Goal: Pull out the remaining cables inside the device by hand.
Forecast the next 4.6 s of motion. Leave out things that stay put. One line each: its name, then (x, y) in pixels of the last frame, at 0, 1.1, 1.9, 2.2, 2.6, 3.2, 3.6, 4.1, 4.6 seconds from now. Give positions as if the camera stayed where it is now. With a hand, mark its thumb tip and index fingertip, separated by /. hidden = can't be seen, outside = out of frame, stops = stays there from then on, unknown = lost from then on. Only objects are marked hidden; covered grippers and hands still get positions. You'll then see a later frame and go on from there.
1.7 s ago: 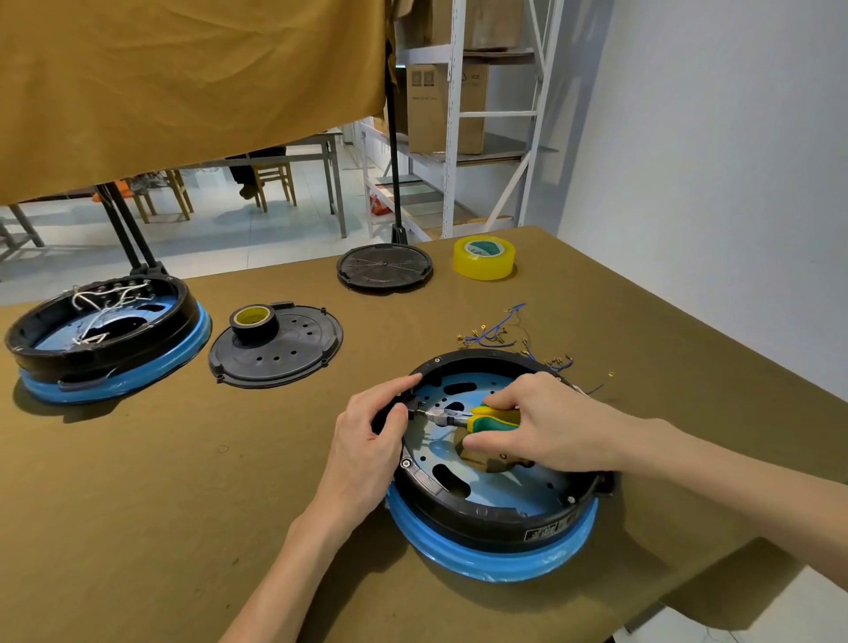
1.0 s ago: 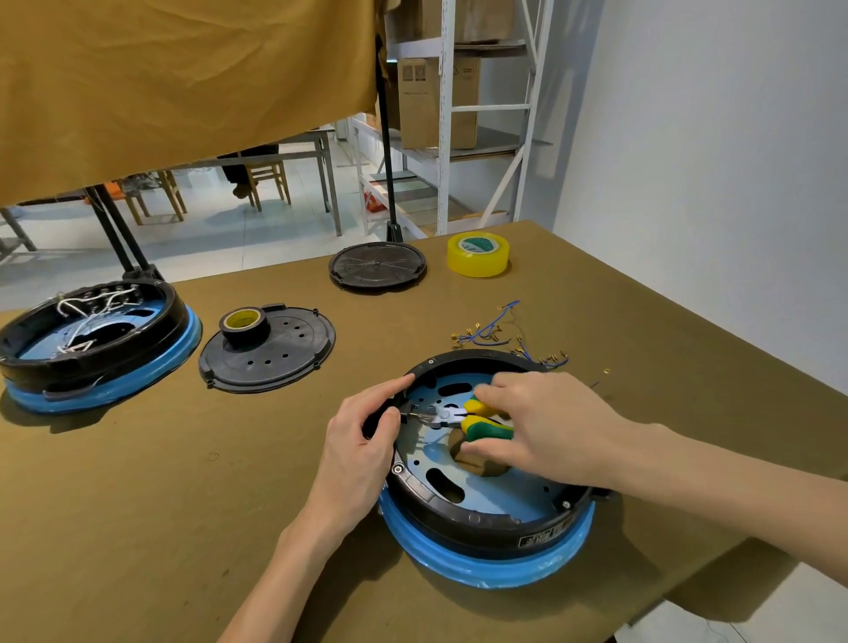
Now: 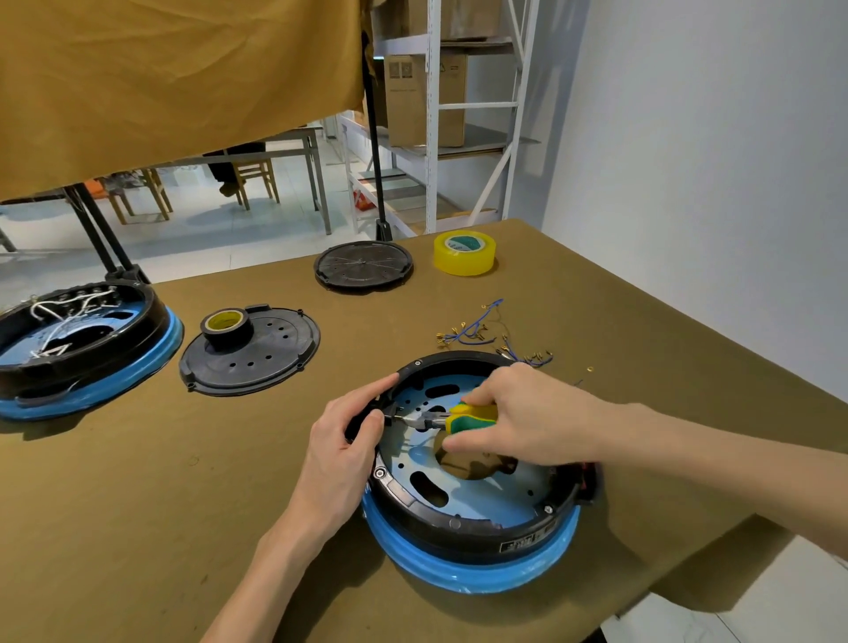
yellow and green cutting pliers: (464, 419) (455, 411) (452, 415) (455, 420) (458, 424) (460, 425) (505, 391) (506, 364) (527, 379)
right hand: (439, 437)/(468, 424) (432, 438)/(457, 396) (430, 438)/(467, 406) (439, 444)/(457, 400) (441, 443)/(456, 401) (437, 450)/(469, 429) (487, 417)/(494, 369) (481, 381)/(507, 365) (509, 404)/(516, 362)

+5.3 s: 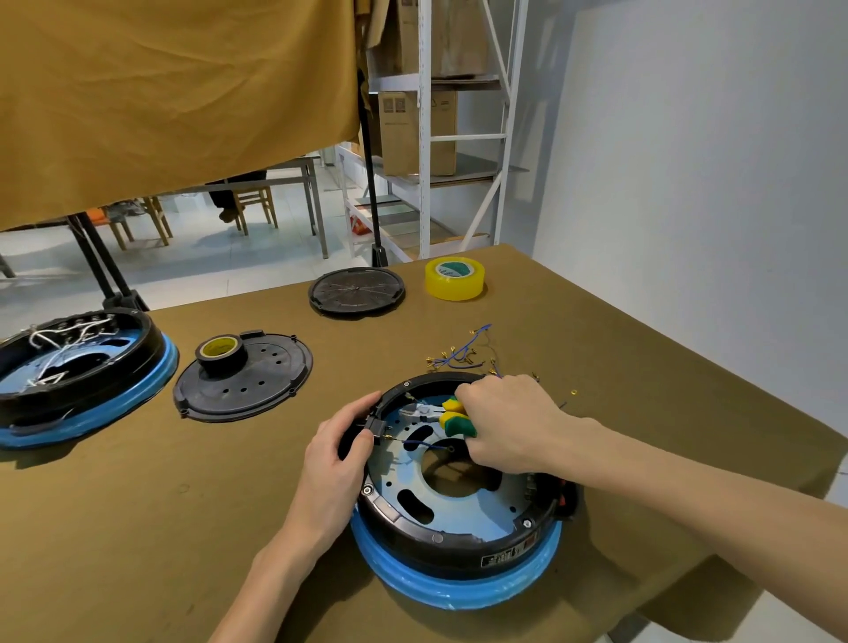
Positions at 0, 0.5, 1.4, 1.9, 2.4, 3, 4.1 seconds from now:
yellow and green cutting pliers: (454, 416) (534, 350) (426, 439) (437, 448) (441, 448) (438, 455) (432, 443)
short blue wire: (417, 420) (473, 341) hidden hidden hidden hidden hidden
left hand: (369, 426)/(380, 391) (369, 425)/(381, 390) (364, 431)/(386, 415) (364, 430)/(386, 417) (363, 431)/(386, 416) (363, 430)/(386, 420) (365, 433)/(390, 422)
right hand: (464, 427)/(473, 414) (527, 368)/(538, 363) (416, 454)/(431, 397) (425, 467)/(442, 417) (424, 461)/(447, 421) (422, 464)/(459, 442) (438, 455)/(460, 420)

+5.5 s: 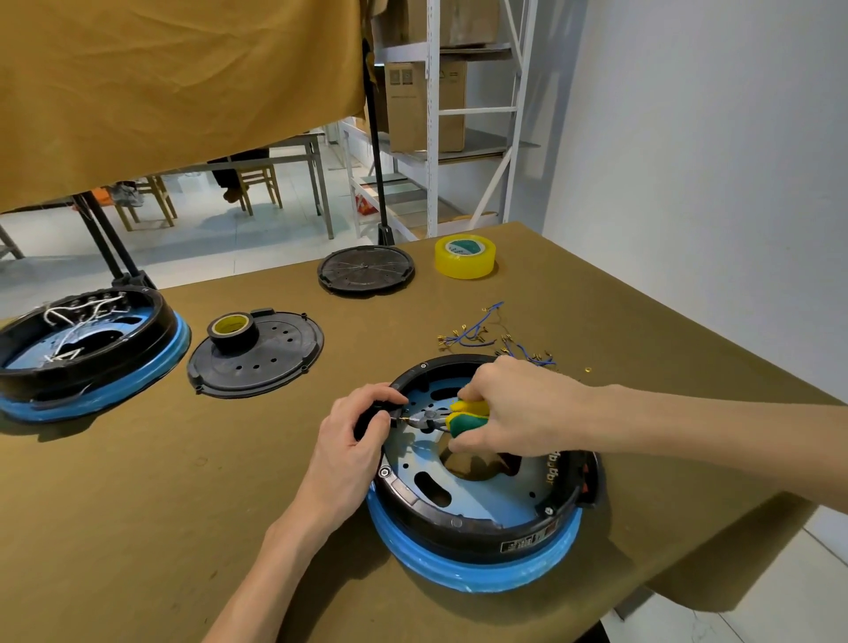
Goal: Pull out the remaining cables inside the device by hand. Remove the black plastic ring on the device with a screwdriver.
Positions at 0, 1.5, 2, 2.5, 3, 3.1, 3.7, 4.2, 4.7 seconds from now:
round blue device with black ring: (476, 473) (470, 456) (468, 461) (431, 464) (417, 457) (415, 452) (405, 439) (401, 440) (389, 441)
yellow and green cutting pliers: (462, 418) (565, 325) (616, 370) stops
short blue wire: (428, 424) (531, 355) hidden hidden hidden hidden hidden hidden hidden
left hand: (383, 409)/(407, 402) (378, 403)/(401, 386) (378, 410)/(402, 385) (369, 374)/(369, 351) (490, 495)/(478, 452) (462, 494)/(458, 450) (444, 485)/(433, 457) (442, 490)/(435, 461) (466, 442)/(460, 419)
right hand: (442, 438)/(470, 413) (542, 335)/(577, 342) (538, 333)/(548, 329) (498, 400)/(517, 378) (492, 386)/(469, 368) (487, 406)/(463, 399) (440, 488)/(435, 447) (437, 497)/(430, 438) (477, 450)/(489, 410)

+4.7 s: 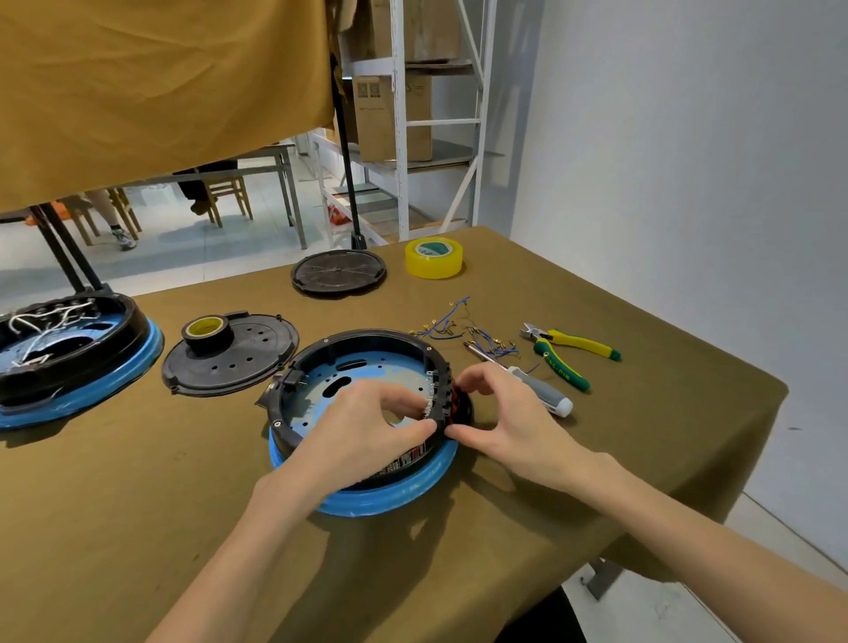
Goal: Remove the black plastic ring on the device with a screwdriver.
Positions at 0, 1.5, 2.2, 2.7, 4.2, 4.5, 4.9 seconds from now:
round blue device with black ring: (363, 422) (361, 417) (358, 416) (364, 455) (341, 464) (346, 427) (344, 415)
gray-handled screwdriver: (530, 386) (510, 360) (457, 367) (453, 366) (492, 430) (508, 454) (508, 471)
left hand: (434, 417)/(429, 399) (434, 392)/(430, 370) (431, 392)/(447, 387) (423, 394)/(411, 341) (452, 409)/(395, 358) (434, 419)/(412, 356) (422, 417)/(415, 375)
right hand: (446, 425)/(455, 389) (510, 368)/(515, 359) (425, 367)/(443, 376) (415, 381)/(428, 378) (448, 387)/(440, 403) (456, 407)/(442, 411) (459, 420)/(435, 413)

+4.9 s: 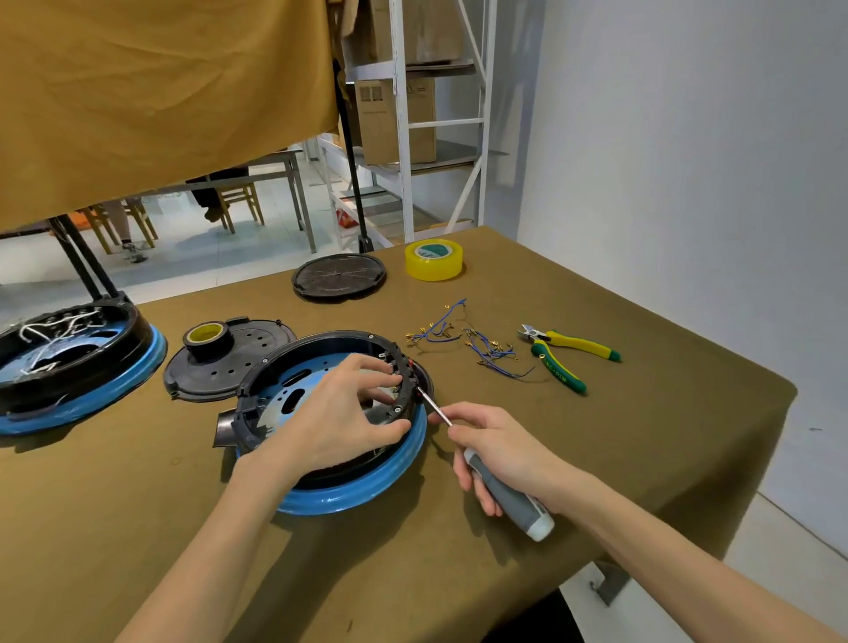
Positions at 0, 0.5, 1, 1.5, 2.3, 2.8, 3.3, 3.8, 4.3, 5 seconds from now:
round blue device with black ring: (333, 420) (329, 416) (325, 416) (322, 414) (321, 414) (318, 408) stops
gray-handled screwdriver: (493, 477) (493, 457) (445, 491) (416, 487) (497, 418) stops
left hand: (411, 422)/(405, 379) (401, 416)/(401, 375) (403, 408)/(395, 360) (399, 406)/(394, 359) (395, 413)/(400, 373) (390, 409)/(391, 366) (388, 416)/(400, 374) (386, 418)/(404, 389) (385, 416)/(403, 398) (387, 415)/(403, 391)
right hand: (448, 424)/(424, 418) (440, 411)/(416, 417) (414, 416)/(417, 409) (393, 420)/(389, 425) (438, 366)/(438, 358) (408, 375)/(400, 369) (407, 389)/(401, 383) stops

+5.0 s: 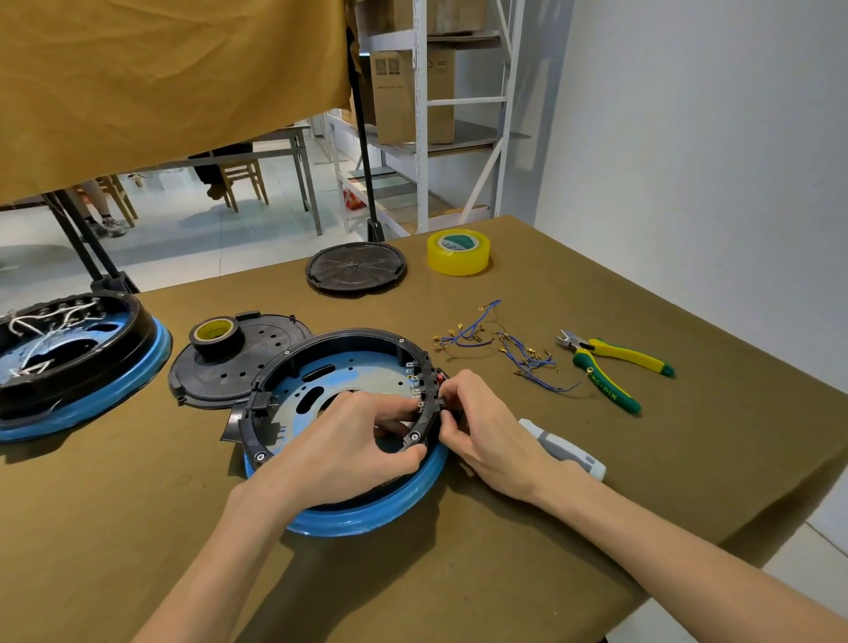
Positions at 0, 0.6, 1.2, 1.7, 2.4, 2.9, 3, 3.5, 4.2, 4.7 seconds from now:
round blue device with black ring: (344, 430) (334, 430) (333, 425) (332, 427) (328, 430) (325, 428) (330, 427) (337, 438) (401, 515) (402, 512)
left hand: (427, 442)/(443, 412) (431, 437)/(406, 414) (427, 417)/(390, 431) (419, 411)/(396, 430) (412, 422)/(364, 454) (408, 418)/(361, 447) (415, 416)/(372, 445) (357, 363)/(372, 345) (430, 410)/(413, 380) (426, 402)/(414, 378)
right hand: (440, 411)/(438, 404) (428, 436)/(426, 430) (439, 440)/(435, 419) (438, 447)/(434, 416) (406, 469)/(434, 421) (402, 471)/(431, 418) (412, 460)/(431, 410) (386, 426)/(419, 397) (428, 404)/(431, 384) (419, 396)/(418, 381)

